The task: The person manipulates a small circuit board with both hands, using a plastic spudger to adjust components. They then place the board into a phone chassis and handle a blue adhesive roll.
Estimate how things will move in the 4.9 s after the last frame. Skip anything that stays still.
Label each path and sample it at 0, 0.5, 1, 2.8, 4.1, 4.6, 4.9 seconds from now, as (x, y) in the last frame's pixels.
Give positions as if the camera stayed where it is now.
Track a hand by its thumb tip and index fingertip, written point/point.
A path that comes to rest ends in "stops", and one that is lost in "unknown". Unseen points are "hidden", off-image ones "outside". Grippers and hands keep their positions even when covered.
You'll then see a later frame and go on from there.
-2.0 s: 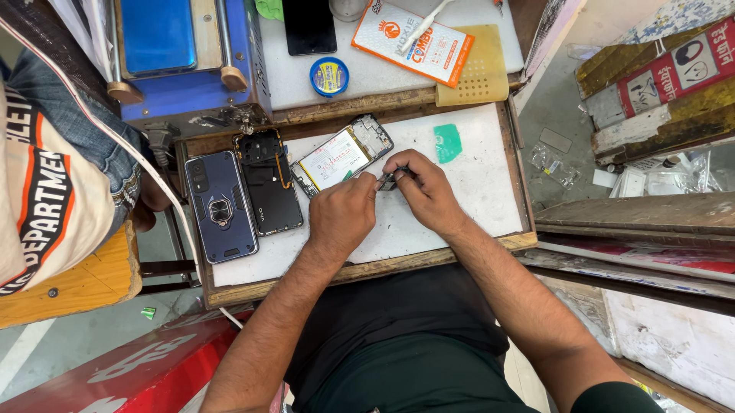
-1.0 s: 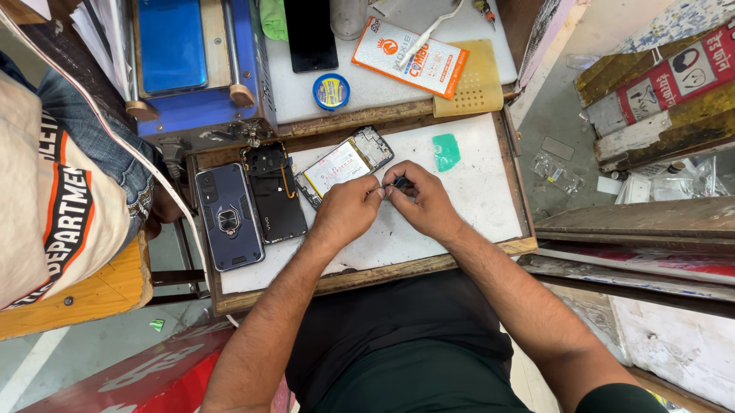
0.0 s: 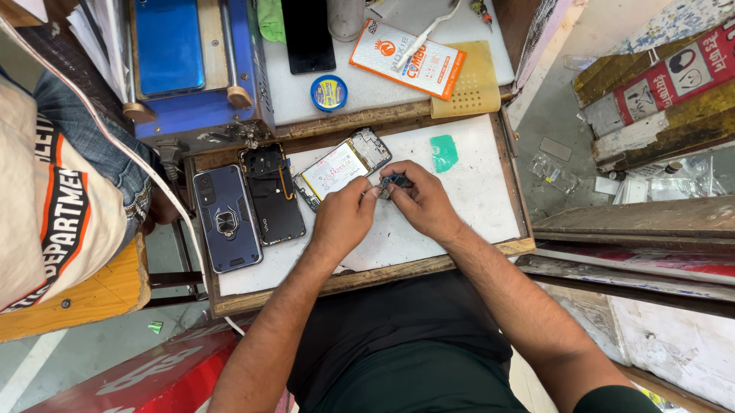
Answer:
small blue circuit board: (393, 184) (390, 185) (379, 177) (395, 190) (393, 187) (400, 180) (400, 178)
white toothbrush: (426, 36) (426, 36) (426, 36) (426, 36) (426, 36) (426, 36) (435, 24)
small thin metal blade: hidden hidden hidden hidden (355, 206) (342, 227) (342, 227)
left hand: (375, 194)/(370, 198) (382, 196)/(379, 193) (373, 192)/(372, 191) (387, 204)/(386, 200) (356, 211)/(353, 204) (347, 167)/(336, 152) (414, 70)/(410, 41)
right hand: (389, 188)/(386, 175) (389, 187)/(387, 175) (400, 180)/(405, 174) unknown

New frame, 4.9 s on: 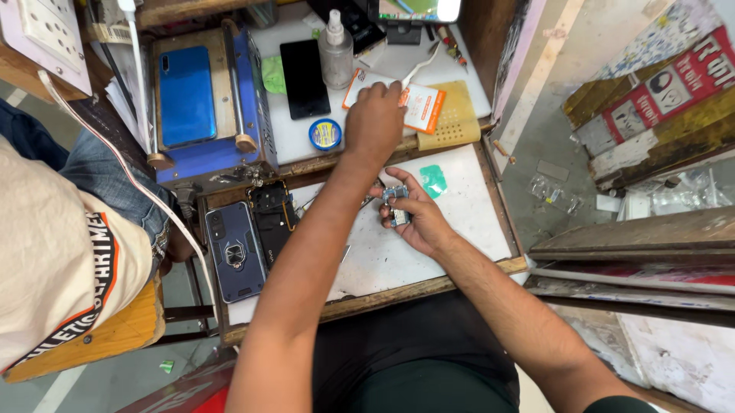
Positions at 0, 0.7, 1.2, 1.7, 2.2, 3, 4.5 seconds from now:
small blue circuit board: (396, 205) (411, 210) (415, 211) (415, 208) (419, 208) (411, 211) (418, 209)
white toothbrush: (417, 68) (367, 233) (402, 217) (401, 222) (404, 228) (397, 216) (403, 228)
left hand: (403, 108)/(397, 83) (359, 269)/(352, 246) (402, 265)/(392, 233) (397, 272)/(390, 235) stops
right hand: (392, 198)/(386, 172) (414, 181)/(393, 167) (419, 178)/(393, 165) (422, 175)/(396, 164) (424, 173)/(398, 162) (421, 172)/(391, 164) (426, 174)/(400, 162)

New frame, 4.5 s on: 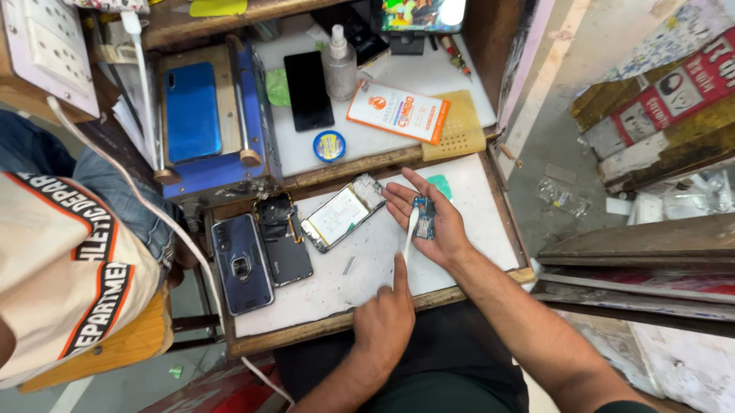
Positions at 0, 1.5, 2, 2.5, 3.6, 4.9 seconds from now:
small blue circuit board: (424, 218) (418, 221) (381, 218) (368, 224) (379, 222) (392, 220)
white toothbrush: (409, 239) (298, 307) (298, 307) (298, 307) (298, 307) (270, 314)
left hand: (405, 282)/(397, 249) (409, 266)/(398, 243) (380, 233)/(379, 224) (357, 232)/(366, 238) (381, 247)/(365, 220) (299, 305)/(301, 296)
right hand: (431, 183)/(405, 170) (425, 187)/(405, 166) (384, 217)/(377, 201) (380, 235)/(371, 199) (393, 231)/(382, 195) (384, 226)/(382, 205)

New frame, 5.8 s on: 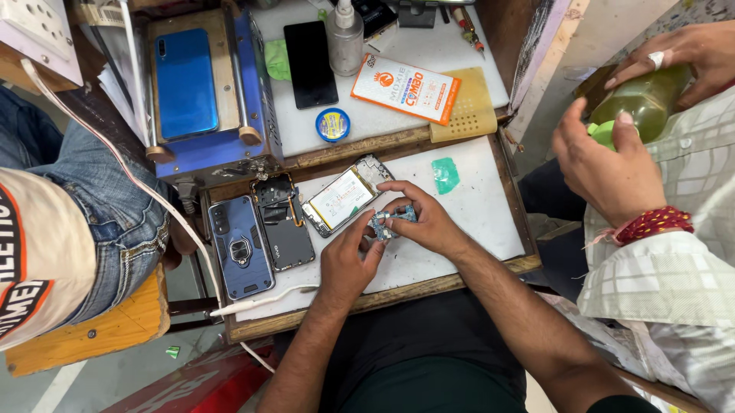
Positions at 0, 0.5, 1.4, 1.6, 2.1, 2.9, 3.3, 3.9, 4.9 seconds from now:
small blue circuit board: (392, 223) (386, 221) (386, 223) (385, 223) (386, 219) (388, 221) (381, 219) (394, 207) (385, 207)
left hand: (383, 244)/(371, 212) (377, 241)/(366, 208) (378, 238)/(365, 206) (375, 237)/(365, 208) (376, 237)/(365, 204) (375, 230)/(369, 208) (377, 236)/(364, 202) (366, 233)/(357, 208) (360, 256)/(353, 249)
right hand: (386, 223)/(378, 187) (381, 225)/(372, 211) (387, 227)/(371, 208) (386, 228)/(370, 210) (385, 227)/(375, 204) (399, 207)/(379, 202) (392, 221)/(383, 185) (398, 208)/(397, 183) (384, 212)/(374, 187)

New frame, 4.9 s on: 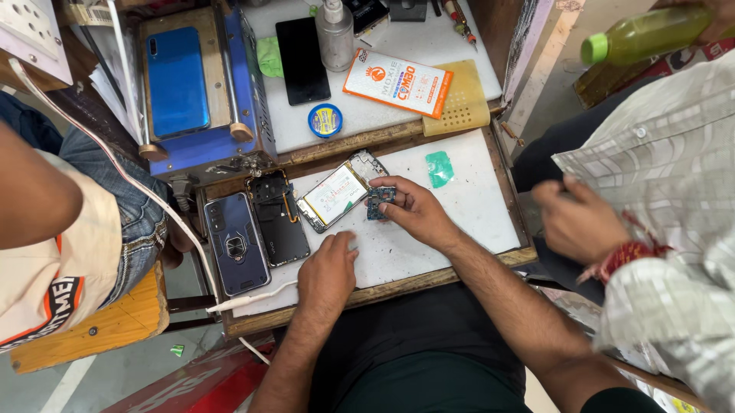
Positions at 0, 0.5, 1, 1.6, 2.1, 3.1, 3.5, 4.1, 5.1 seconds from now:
left hand: (357, 251)/(351, 245) (373, 207)/(370, 195) (375, 209)/(370, 198) (375, 211)/(370, 200) (375, 211)/(371, 200) (375, 212)/(371, 202) (376, 211)/(370, 201) (375, 210)/(370, 200) (377, 211)/(372, 210)

